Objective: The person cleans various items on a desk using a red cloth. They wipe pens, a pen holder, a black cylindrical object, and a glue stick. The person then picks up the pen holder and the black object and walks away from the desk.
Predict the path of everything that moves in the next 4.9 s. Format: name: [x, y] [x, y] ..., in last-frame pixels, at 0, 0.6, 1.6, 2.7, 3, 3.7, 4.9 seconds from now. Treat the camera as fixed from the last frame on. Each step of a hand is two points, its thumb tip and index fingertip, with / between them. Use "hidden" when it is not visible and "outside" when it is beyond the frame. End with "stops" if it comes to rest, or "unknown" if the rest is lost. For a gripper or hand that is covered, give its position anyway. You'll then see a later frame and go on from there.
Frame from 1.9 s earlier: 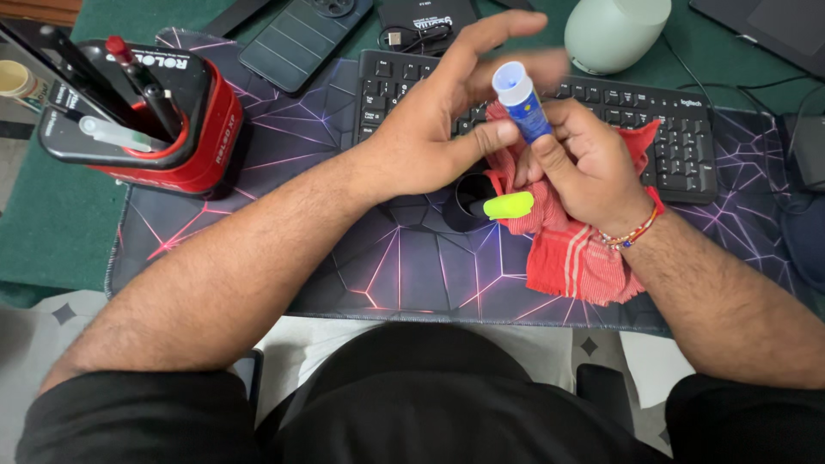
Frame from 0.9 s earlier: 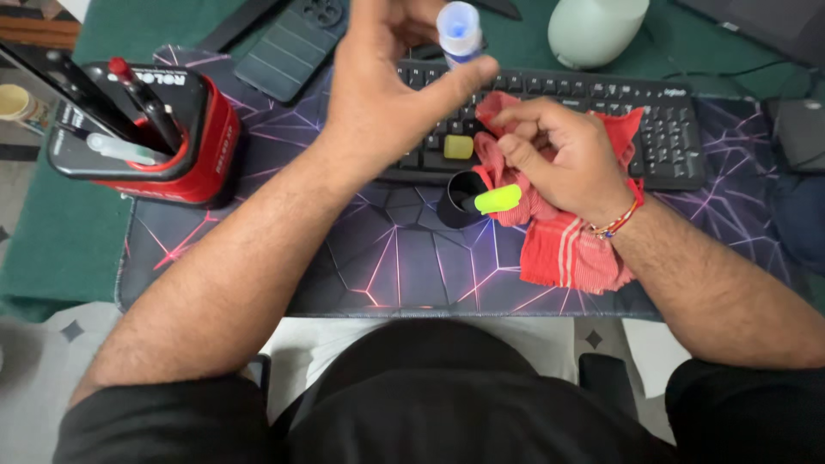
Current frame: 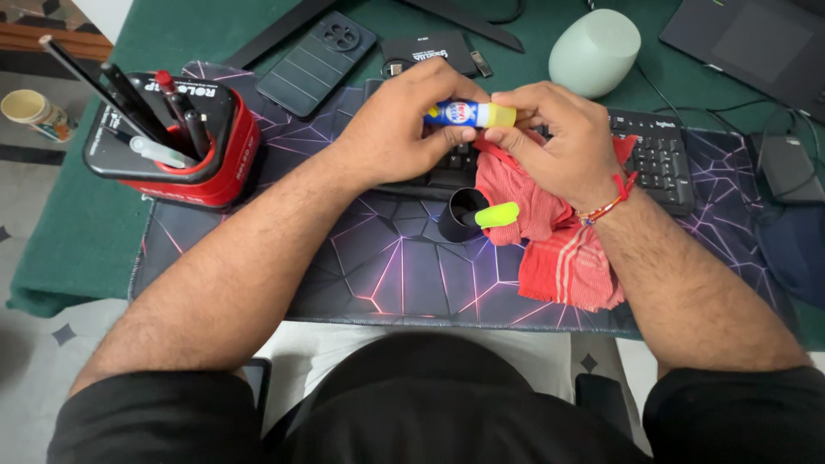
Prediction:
blue glue stick: [462, 115] [464, 122] [421, 97] [431, 109] [430, 112] [452, 128] [481, 71]
yellow glue stick cap: [500, 116] [494, 125] [430, 48] [435, 62] [440, 67] [470, 85] [494, 51]
red striped cloth: [554, 229] [554, 229] [564, 180] [563, 155] [563, 155] [535, 227] [557, 148]
left hand: [471, 135]/[478, 98] [475, 143]/[473, 108] [444, 102]/[505, 74] [448, 130]/[508, 50] [446, 133]/[511, 55] [470, 132]/[511, 115] [485, 86]/[490, 53]
right hand: [492, 130]/[502, 100] [482, 140]/[493, 109] [580, 81]/[589, 72] [597, 73]/[611, 58] [597, 78]/[619, 56] [514, 134]/[498, 96] [575, 70]/[623, 32]

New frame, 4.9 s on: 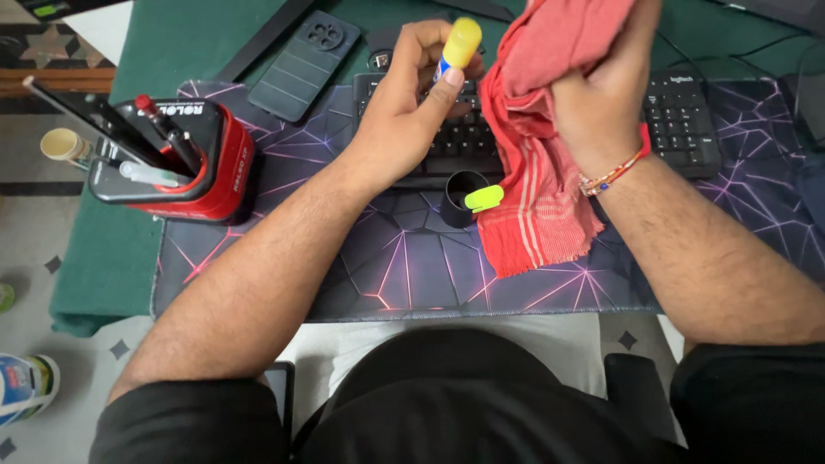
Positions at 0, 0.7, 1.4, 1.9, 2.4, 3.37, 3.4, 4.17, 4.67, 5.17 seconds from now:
blue glue stick: [451, 64] [457, 82] [450, 95] [473, 103] [461, 94] [479, 101] [477, 102] [461, 151] [452, 176] [449, 208]
yellow glue stick cap: [462, 41] [474, 55] [465, 66] [471, 88] [447, 71] [461, 86] [460, 87] [463, 123] [461, 162] [456, 195]
red striped cloth: [541, 129] [534, 134] [528, 129] [516, 179] [505, 176] [517, 182] [516, 184] [555, 144] [551, 149] [575, 133]
small black cylindrical cup: [462, 200] [462, 200] [462, 200] [462, 200] [462, 200] [462, 200] [462, 200] [462, 200] [462, 200] [436, 247]
left hand: [457, 79]/[458, 44] [462, 93]/[462, 58] [444, 89]/[461, 50] [476, 120]/[470, 65] [462, 108]/[452, 60] [476, 117]/[466, 62] [475, 118]/[466, 64] [459, 162]/[457, 100] [453, 171]/[455, 149] [458, 259]/[483, 196]
right hand: [546, 46]/outside [530, 68]/[530, 34] [561, 52]/[567, 12] [475, 134]/[475, 69] [475, 143]/[478, 84] [479, 145]/[486, 95] [477, 145]/[487, 99] [567, 66]/[565, 55] [562, 73]/[560, 60] [656, 10]/outside

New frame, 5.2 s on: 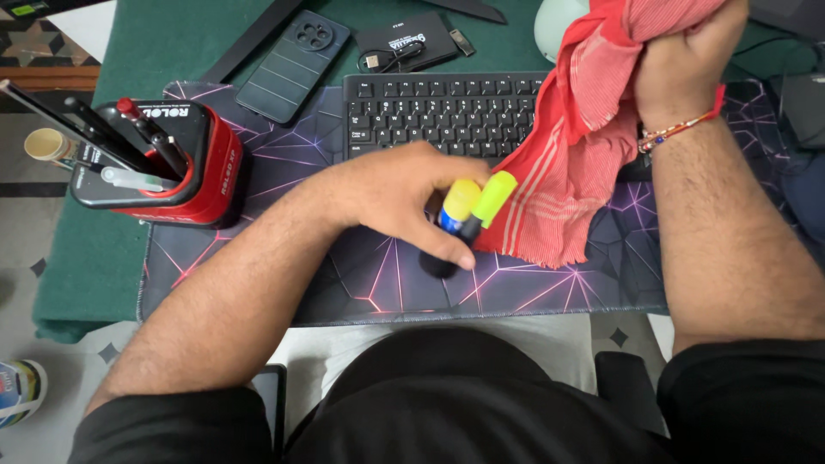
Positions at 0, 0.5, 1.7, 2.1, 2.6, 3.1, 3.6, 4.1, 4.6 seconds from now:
blue glue stick: [455, 211] [466, 209] [461, 127] [515, 101] [509, 103] [523, 101] [644, 298] outside outside
yellow glue stick cap: [462, 197] [470, 204] [468, 117] [529, 85] [523, 96] [543, 93] [662, 303] outside outside
red striped cloth: [580, 129] [526, 168] [543, 210] [517, 208] stops
small black cylindrical cup: [442, 251] [461, 220] [460, 148] [480, 134] [473, 111] [471, 103] [602, 280] outside outside
neon yellow highlighter: [487, 206] [498, 210] [468, 79] [518, 61] [523, 68] [539, 47] [682, 276] outside outside
red and black pen holder with pens: [160, 162] [160, 162] [160, 162] [160, 162] [173, 137] [149, 102] [186, 156] [382, 168] [721, 227]
left hand: [464, 264]/[490, 198] [473, 257]/[509, 201] [498, 142]/[471, 38] [422, 181]/[379, 104] [215, 160]/[64, 116] [220, 163]/[67, 100] [244, 200]/[136, 149] [432, 252]/[314, 127] [708, 348]/[743, 189]
right hand: [666, 2]/outside [536, 116]/[498, 59] [464, 169]/[477, 86] [478, 149]/[510, 91] [472, 135]/[503, 87] [476, 132]/[509, 70] [595, 298]/[651, 259] outside outside

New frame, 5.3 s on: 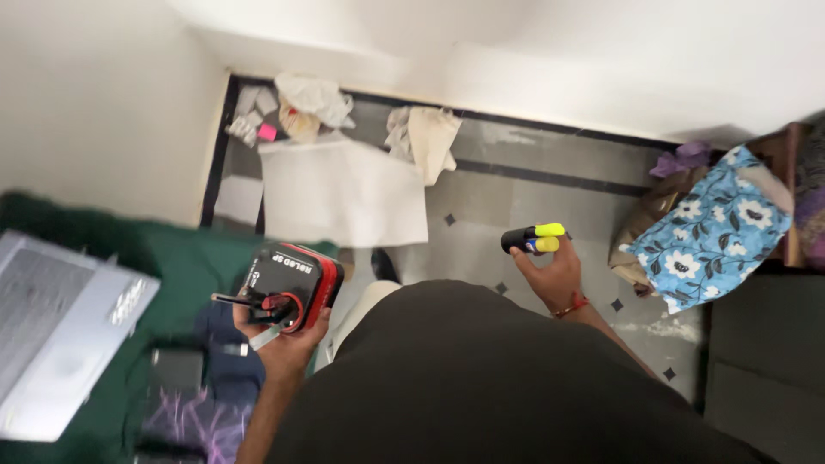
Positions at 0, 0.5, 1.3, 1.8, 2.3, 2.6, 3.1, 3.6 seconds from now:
blue glue stick: [540, 244] [500, 289] [470, 334] [455, 338] [447, 337] [456, 330] [491, 321] [485, 318]
yellow glue stick cap: [548, 244] [507, 290] [477, 336] [461, 339] [452, 339] [461, 332] [497, 324] [492, 322]
small black cylindrical cup: [517, 241] [473, 280] [443, 324] [431, 326] [424, 326] [433, 318] [470, 308] [463, 305]
neon yellow highlighter: [544, 231] [506, 274] [475, 321] [459, 325] [452, 324] [461, 318] [499, 309] [493, 307]
red and black pen holder with pens: [290, 290] [256, 283] [204, 318] [235, 303] [257, 287] [257, 286] [237, 311] [253, 282]
left hand: [325, 316]/[249, 291] [285, 318]/[210, 278] [244, 351]/[148, 328] [267, 343]/[178, 311] [280, 328]/[200, 282] [278, 325]/[208, 284] [265, 350]/[197, 303] [277, 315]/[204, 281]
right hand: [514, 249]/[539, 226] [469, 289]/[499, 270] [441, 338]/[467, 315] [429, 344]/[454, 319] [422, 341]/[449, 317] [428, 332]/[455, 313] [462, 319]/[495, 304] [457, 318]/[487, 305]

